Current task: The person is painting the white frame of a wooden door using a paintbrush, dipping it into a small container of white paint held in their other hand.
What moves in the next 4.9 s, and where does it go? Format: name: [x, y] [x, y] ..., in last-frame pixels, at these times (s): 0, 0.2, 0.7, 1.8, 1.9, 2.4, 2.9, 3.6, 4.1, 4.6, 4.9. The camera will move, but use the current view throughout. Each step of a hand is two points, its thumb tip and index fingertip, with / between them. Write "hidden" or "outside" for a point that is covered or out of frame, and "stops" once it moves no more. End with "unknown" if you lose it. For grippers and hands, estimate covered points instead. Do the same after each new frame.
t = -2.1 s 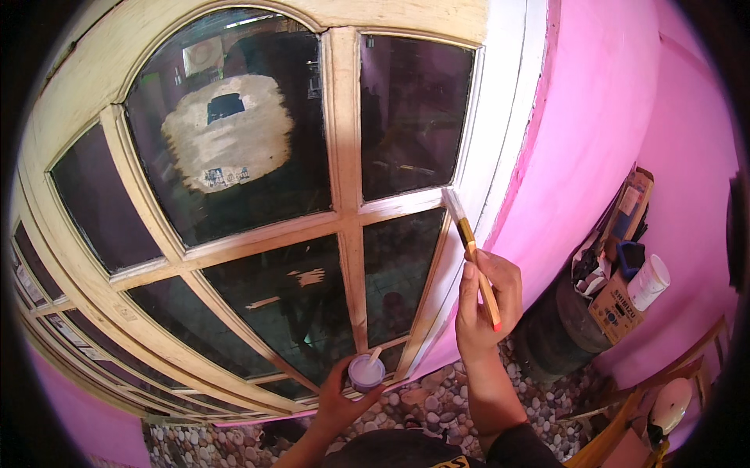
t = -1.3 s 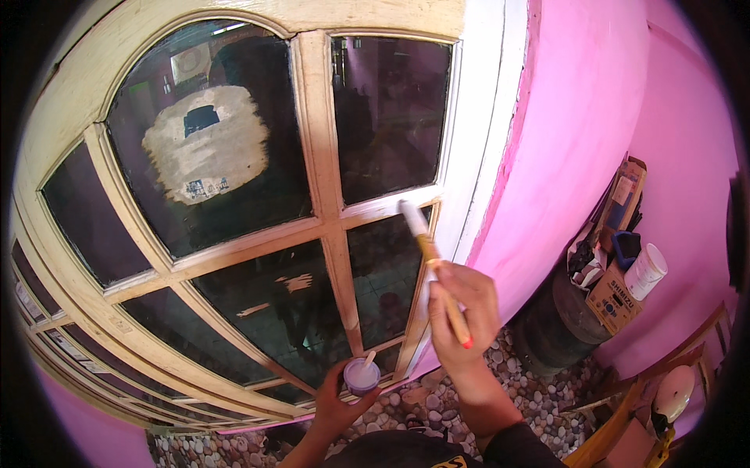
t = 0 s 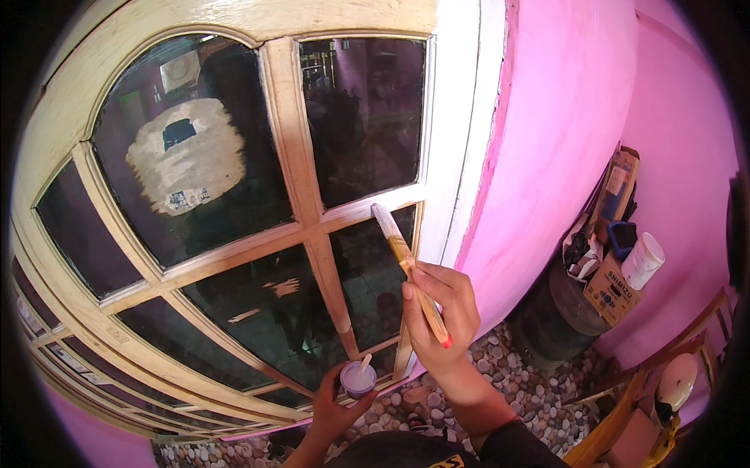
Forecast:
wooden paintbrush with red tip: [409, 270] [448, 259] [448, 256] [409, 278] [417, 276] [403, 280] [395, 280] [347, 296] [357, 294] [387, 284] [348, 297]
small paint container with stir stick: [357, 379] [357, 379] [356, 381] [357, 380] [357, 380] [353, 382] hidden hidden [340, 388] stops
right hand: [414, 283]/[422, 270] [439, 273]/[450, 260] [440, 270]/[450, 258] [405, 296]/[412, 281] [410, 294]/[418, 280] [397, 301]/[401, 290] [386, 300]/[391, 287] [349, 314]/[346, 304] [359, 313]/[359, 304] [380, 304]/[383, 293] [355, 314]/[355, 304]

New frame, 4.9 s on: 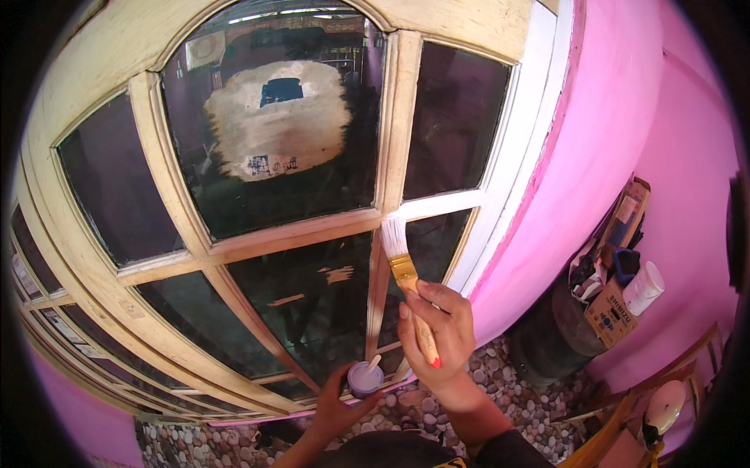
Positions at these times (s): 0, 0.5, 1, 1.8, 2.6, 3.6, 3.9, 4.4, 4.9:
wooden paintbrush with red tip: [409, 288] [419, 292] [459, 260] [485, 262] [422, 286] [504, 256] [443, 281] [529, 287] [504, 332]
small paint container with stir stick: [364, 380] [365, 380] [365, 381] [366, 381] [366, 380] [369, 383] [370, 384] [370, 386] [398, 383]
right hand: [411, 305]/[419, 294] [418, 310]/[426, 301] [465, 274]/[471, 266] [491, 275]/[495, 267] [420, 302]/[431, 292] [505, 264]/[509, 265] [436, 294]/[450, 286] [541, 293]/[540, 284] [519, 331]/[511, 329]

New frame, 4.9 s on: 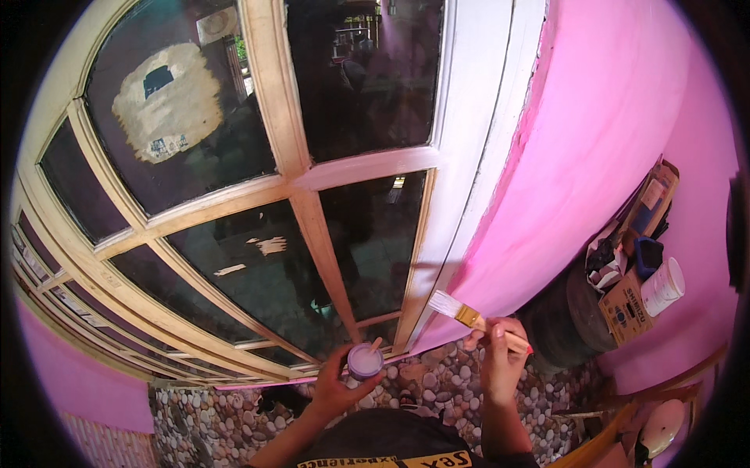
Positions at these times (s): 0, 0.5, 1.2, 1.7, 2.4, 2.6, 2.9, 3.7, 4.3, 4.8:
wooden paintbrush with red tip: [480, 324] [496, 318] [459, 337] [436, 345] [443, 335] [454, 327] [498, 285] [483, 234] [470, 239] [465, 242]
small paint container with stir stick: [364, 363] [395, 358] [415, 349] [395, 354] [381, 351] [391, 342] [403, 336] [390, 351] stops
left hand: [379, 381]/[355, 345] [414, 374]/[388, 340] [431, 365]/[405, 330] [413, 374]/[388, 334] [398, 374]/[376, 330] [408, 364]/[385, 320] [419, 356]/[397, 315] [409, 368]/[385, 332] stops
right hand: [498, 327]/[491, 322] [510, 323]/[505, 313] [463, 340]/[460, 332] [435, 349]/[433, 340] [466, 323]/[454, 331] [477, 313]/[463, 322] [521, 284]/[510, 280] [477, 250]/[489, 238] [467, 254]/[475, 243] [462, 255]/[470, 246]

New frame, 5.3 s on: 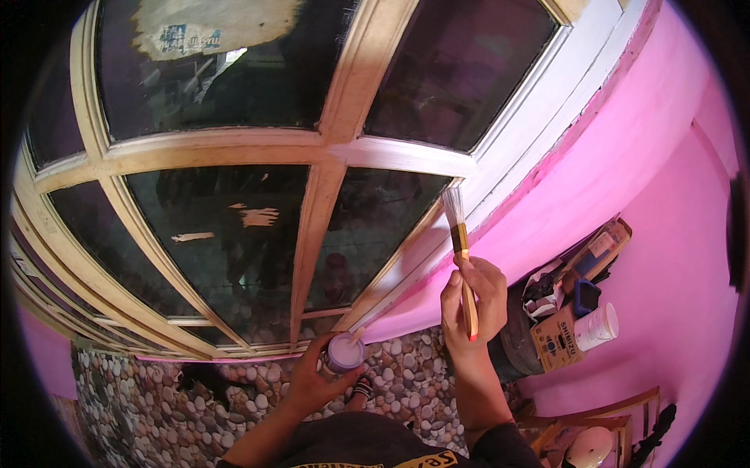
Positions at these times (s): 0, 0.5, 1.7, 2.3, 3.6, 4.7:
wooden paintbrush with red tip: [463, 259] [473, 258] [448, 280] [457, 275] [465, 260] [431, 289]
right hand: [456, 271]/[469, 263] [463, 269]/[477, 263] [439, 289]/[451, 281] [447, 287]/[460, 280] [458, 268]/[472, 262] [424, 296]/[434, 287]

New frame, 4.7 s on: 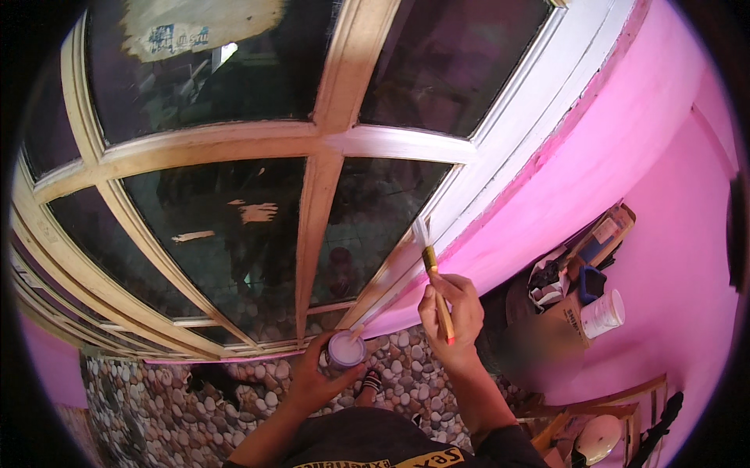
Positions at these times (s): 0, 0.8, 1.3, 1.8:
wooden paintbrush with red tip: [435, 278] [442, 298] [396, 345] [399, 340]
right hand: [428, 287]/[438, 277] [435, 307]/[444, 299] [396, 349]/[394, 341] [395, 349]/[395, 339]

